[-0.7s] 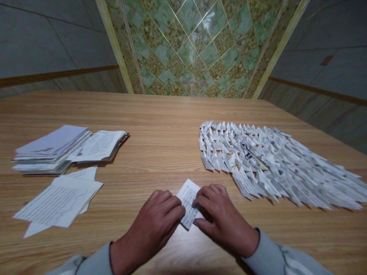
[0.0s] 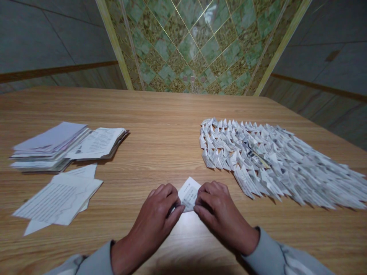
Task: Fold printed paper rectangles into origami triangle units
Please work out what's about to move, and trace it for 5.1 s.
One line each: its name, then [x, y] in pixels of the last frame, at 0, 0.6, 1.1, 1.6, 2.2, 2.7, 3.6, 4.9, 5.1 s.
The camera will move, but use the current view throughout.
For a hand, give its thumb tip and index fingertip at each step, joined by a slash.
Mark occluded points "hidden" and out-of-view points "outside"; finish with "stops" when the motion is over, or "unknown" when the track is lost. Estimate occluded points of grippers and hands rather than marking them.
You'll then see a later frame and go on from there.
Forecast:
folded printed paper: [189, 197] [189, 197] [190, 194] [191, 193] [199, 191] [194, 204] [189, 204] stops
left hand: [181, 204]/[179, 210] [179, 203]/[176, 206] [189, 211]/[189, 211] [188, 207]/[187, 208] [179, 198]/[182, 196] [188, 210]/[186, 212] [183, 234]/[194, 221] [185, 242]/[197, 218] [186, 241]/[197, 218]
right hand: [195, 207]/[198, 209] [196, 206]/[197, 205] [196, 204]/[195, 205] [191, 204]/[194, 210] [203, 196]/[204, 204] [198, 213]/[199, 215] [195, 204]/[200, 201] [195, 202]/[201, 194] [200, 197]/[204, 192]

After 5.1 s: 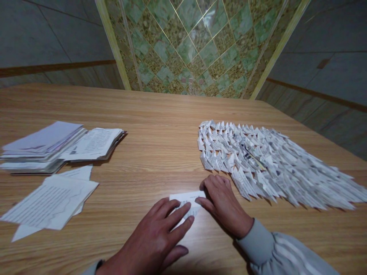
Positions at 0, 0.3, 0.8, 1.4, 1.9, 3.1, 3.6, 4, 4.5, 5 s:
folded printed paper: [188, 203] [189, 203] [187, 202] [185, 208] [186, 211] [183, 208] stops
left hand: [184, 244]/[195, 221] [186, 251]/[195, 222] [179, 214]/[183, 210] [179, 213]/[184, 207] [181, 219]/[184, 208] [179, 221]/[184, 218] [175, 214]/[183, 214] [174, 213]/[179, 217] [174, 212]/[182, 208] [182, 222]/[180, 213]
right hand: [198, 199]/[202, 194] [202, 194]/[202, 194] [190, 217]/[192, 216] [187, 226]/[186, 221] [192, 210]/[187, 199] [189, 218]/[190, 215] [190, 219]/[189, 212] [189, 217]/[191, 215] [188, 218]/[186, 210] [187, 211]/[191, 213]

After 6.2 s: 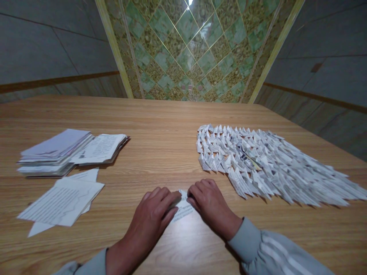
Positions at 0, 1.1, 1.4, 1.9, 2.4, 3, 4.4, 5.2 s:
folded printed paper: [183, 205] [182, 204] [182, 205] [180, 213] [178, 208] [185, 196] stops
left hand: [175, 207]/[179, 204] [174, 208]/[179, 194] [173, 207]/[181, 192] [179, 213]/[179, 217] [181, 212]/[178, 216] [174, 209]/[178, 195] [176, 201]/[174, 205] [174, 201]/[171, 200]
right hand: [189, 199]/[190, 197] [193, 199]/[195, 196] [193, 202]/[193, 200] [183, 211]/[186, 211] [176, 223]/[182, 217] [192, 195]/[191, 201] [197, 201]/[198, 207] [196, 201]/[199, 201]

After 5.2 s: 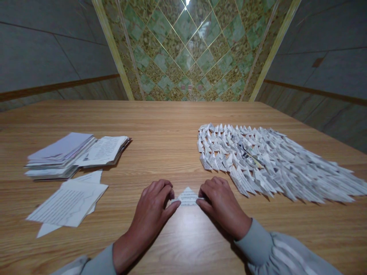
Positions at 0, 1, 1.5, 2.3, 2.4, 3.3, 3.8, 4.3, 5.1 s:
left hand: [176, 200]/[173, 200] [185, 203]/[186, 201] [183, 203]/[182, 204] [178, 203]/[179, 203] [176, 201]/[178, 202] [177, 211]/[182, 211] [171, 203]/[176, 203] [171, 211]/[180, 206] [185, 214]/[189, 197]
right hand: [198, 200]/[201, 200] [185, 200]/[190, 205] [188, 201]/[191, 203] [191, 202]/[194, 202] [192, 201]/[194, 202] [189, 206]/[190, 201] [202, 191]/[201, 194] [185, 205]/[182, 214] [188, 201]/[183, 209]

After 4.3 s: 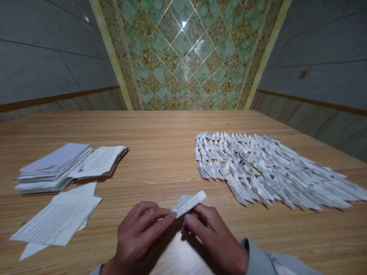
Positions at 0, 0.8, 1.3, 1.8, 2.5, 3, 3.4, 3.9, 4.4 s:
folded printed paper: [186, 205] [185, 209] [185, 209] [185, 213] [181, 215] [178, 228] [174, 232] [180, 245] [183, 230]
left hand: [167, 223]/[176, 217] [182, 227]/[186, 208] [184, 227]/[185, 203] [181, 222]/[183, 199] [174, 216]/[182, 200] [182, 222]/[182, 207] [175, 224]/[177, 228] [182, 237]/[191, 237] [180, 217]/[183, 223]
right hand: [182, 217]/[178, 227] [184, 212]/[179, 221] [185, 216]/[183, 223] [186, 215]/[186, 226] [192, 217]/[184, 211] [188, 226]/[183, 230] [193, 228]/[182, 219] [185, 219]/[188, 226] [190, 213]/[190, 219]

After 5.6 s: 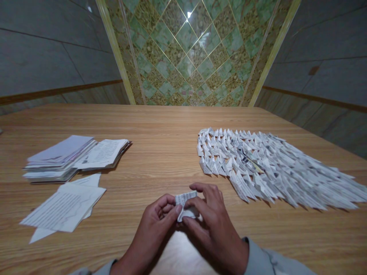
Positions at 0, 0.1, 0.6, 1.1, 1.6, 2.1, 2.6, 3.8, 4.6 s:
folded printed paper: [187, 206] [188, 206] [189, 205] [191, 205] [186, 202] [185, 201] [191, 213] [186, 222] [187, 212]
left hand: [186, 205]/[182, 211] [187, 206]/[184, 210] [190, 213]/[185, 209] [191, 212]/[188, 212] [184, 207]/[180, 206] [184, 206]/[181, 201] [186, 212]/[187, 213] [186, 214]/[186, 223] [180, 208]/[181, 218]
right hand: [188, 216]/[184, 210] [187, 216]/[185, 211] [188, 215]/[188, 216] [192, 213]/[191, 183] [191, 207]/[190, 186] [189, 207]/[191, 200] [190, 208]/[190, 211] [188, 209]/[191, 217] [192, 207]/[194, 213]

